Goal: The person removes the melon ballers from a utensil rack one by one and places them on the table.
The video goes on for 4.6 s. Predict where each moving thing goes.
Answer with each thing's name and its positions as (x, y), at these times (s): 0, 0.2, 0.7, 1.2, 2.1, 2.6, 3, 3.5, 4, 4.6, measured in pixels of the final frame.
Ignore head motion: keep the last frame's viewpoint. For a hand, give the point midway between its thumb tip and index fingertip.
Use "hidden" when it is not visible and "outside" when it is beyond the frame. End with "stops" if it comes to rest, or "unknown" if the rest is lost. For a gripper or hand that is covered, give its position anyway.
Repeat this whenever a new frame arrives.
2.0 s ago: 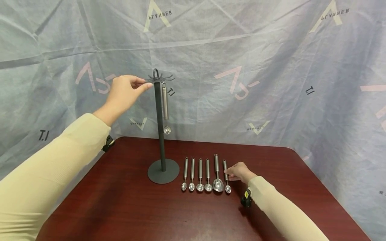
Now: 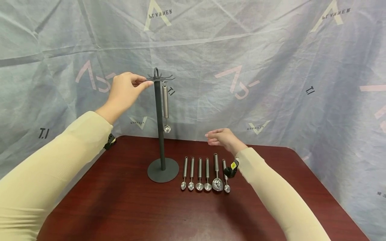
stainless steel melon baller: (166, 108) (166, 108) (166, 108) (166, 107) (168, 108) (171, 108) (182, 110) (204, 119) (216, 131) (227, 138)
right hand: (209, 135) (205, 128) (184, 113) (171, 103) (168, 104) (172, 103) (183, 106) (205, 115) (217, 125) (228, 133)

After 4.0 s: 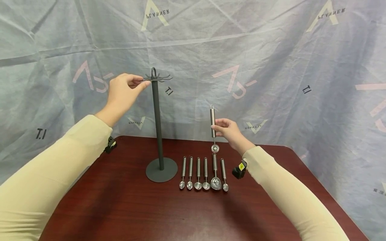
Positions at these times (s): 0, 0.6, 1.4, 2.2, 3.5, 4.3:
stainless steel melon baller: (213, 130) (224, 137) (234, 151) (234, 168) (232, 175) (232, 175)
right hand: (214, 124) (225, 132) (235, 145) (235, 161) (233, 170) (233, 170)

